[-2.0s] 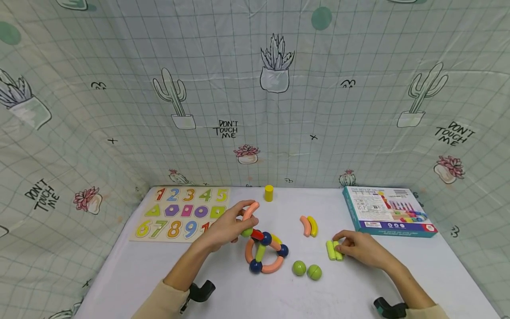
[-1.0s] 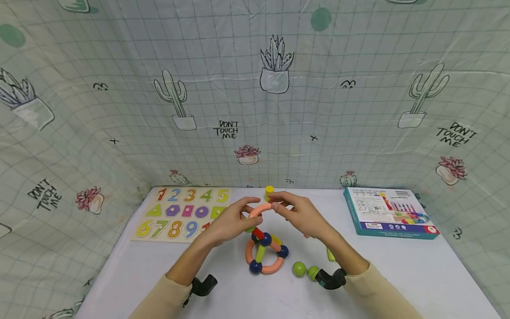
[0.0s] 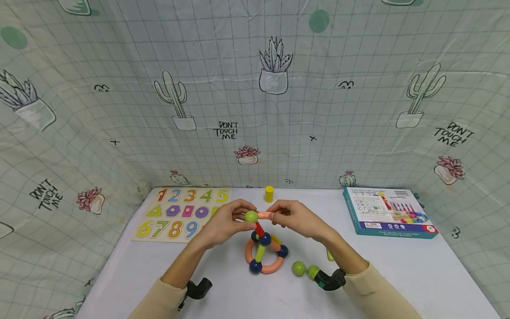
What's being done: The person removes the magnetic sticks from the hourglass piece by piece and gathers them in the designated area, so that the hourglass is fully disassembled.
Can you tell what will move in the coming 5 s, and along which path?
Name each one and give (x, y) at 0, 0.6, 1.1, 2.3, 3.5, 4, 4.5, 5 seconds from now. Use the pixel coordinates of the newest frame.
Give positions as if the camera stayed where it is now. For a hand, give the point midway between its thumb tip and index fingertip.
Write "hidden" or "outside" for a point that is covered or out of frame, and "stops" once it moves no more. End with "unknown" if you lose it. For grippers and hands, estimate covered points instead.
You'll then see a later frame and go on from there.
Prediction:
pink curved magnetic stick: (269, 215) (272, 222) (273, 213) (322, 224) stops
green magnetic ball: (251, 217) (254, 216) (252, 218) (252, 217) (255, 216) (256, 215) (261, 214) (263, 214)
right hand: (271, 215) (264, 218) (269, 212) (316, 213) (318, 219) (318, 219) (295, 204) (266, 213)

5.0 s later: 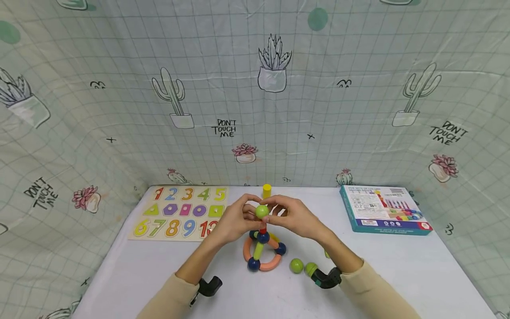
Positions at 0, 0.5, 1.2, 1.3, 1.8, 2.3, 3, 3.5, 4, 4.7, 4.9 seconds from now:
green magnetic ball: (262, 212) (262, 212) (275, 213) (280, 219) (295, 251) (296, 257) stops
red magnetic stick: (263, 227) (263, 226) (261, 222) (261, 222) (260, 221) (261, 222) (261, 222) (259, 222) (264, 218) (289, 210) (301, 215)
left hand: (266, 211) (268, 225) (266, 223) (265, 223) (266, 223) (265, 222) (267, 231) stops
right hand: (264, 211) (262, 215) (276, 215) (280, 219) (295, 249) (296, 255) (286, 231) (259, 224) (265, 220) (287, 211) (299, 214)

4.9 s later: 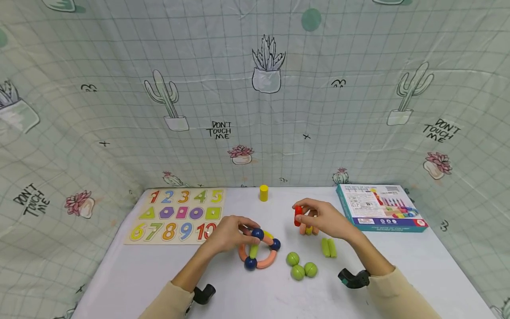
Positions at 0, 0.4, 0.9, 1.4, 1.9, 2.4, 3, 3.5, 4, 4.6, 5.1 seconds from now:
red magnetic stick: (298, 215) (332, 236) (341, 249) (339, 248) stops
right hand: (296, 214) (328, 230) (337, 243) (335, 244) (333, 242) (326, 233) (263, 232) (257, 234) stops

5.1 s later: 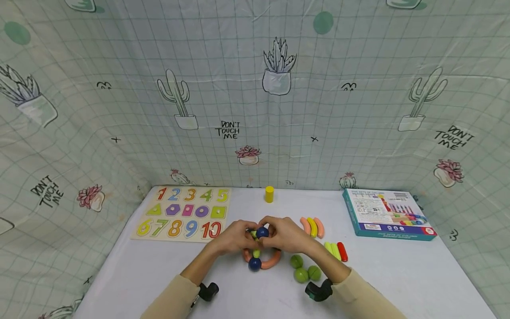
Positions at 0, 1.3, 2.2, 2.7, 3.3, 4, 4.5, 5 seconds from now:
dark blue magnetic ball: (262, 233) (266, 229) (272, 226) (293, 208) (307, 237) (306, 260) stops
lime green straight magnetic stick: (256, 251) (255, 251) (253, 250) (253, 250) (253, 250) (253, 250) (251, 246) (255, 240)
pink and yellow magnetic ring with blue balls: (262, 252) (260, 251) (260, 250) (260, 250) (260, 250) (261, 250) (258, 246) (262, 241)
left hand: (265, 242) (265, 241) (267, 238) (268, 237) (268, 237) (267, 237) (266, 233) (269, 227)
right hand: (262, 234) (266, 230) (270, 226) (291, 208) (306, 237) (307, 259) (304, 257) (278, 230)

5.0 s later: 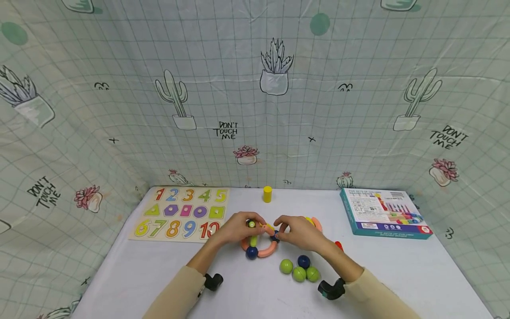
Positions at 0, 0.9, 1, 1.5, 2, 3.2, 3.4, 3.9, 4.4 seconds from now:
pink straight magnetic stick: (269, 230) (271, 229) (272, 229) (272, 228) (274, 225) (352, 244) (353, 250) (347, 254) (346, 252)
right hand: (276, 230) (271, 229) (271, 229) (272, 228) (273, 225) (346, 240) (348, 246) (343, 247) (342, 245)

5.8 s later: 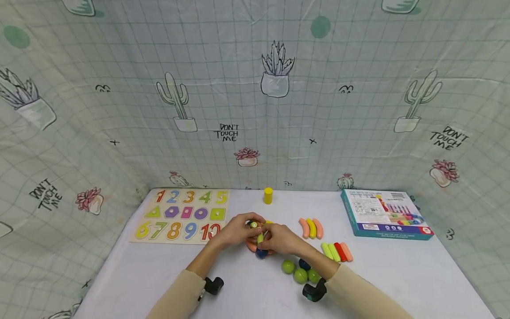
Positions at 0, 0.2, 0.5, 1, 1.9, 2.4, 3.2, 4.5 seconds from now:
lime green straight magnetic stick: (260, 237) (260, 235) (261, 235) (262, 235) (288, 213) (338, 221) (354, 252) (351, 254)
left hand: (266, 225) (263, 225) (261, 224) (258, 223) stops
right hand: (260, 240) (262, 241) (264, 242) (263, 236) (287, 217) (334, 225) (349, 248) (334, 235)

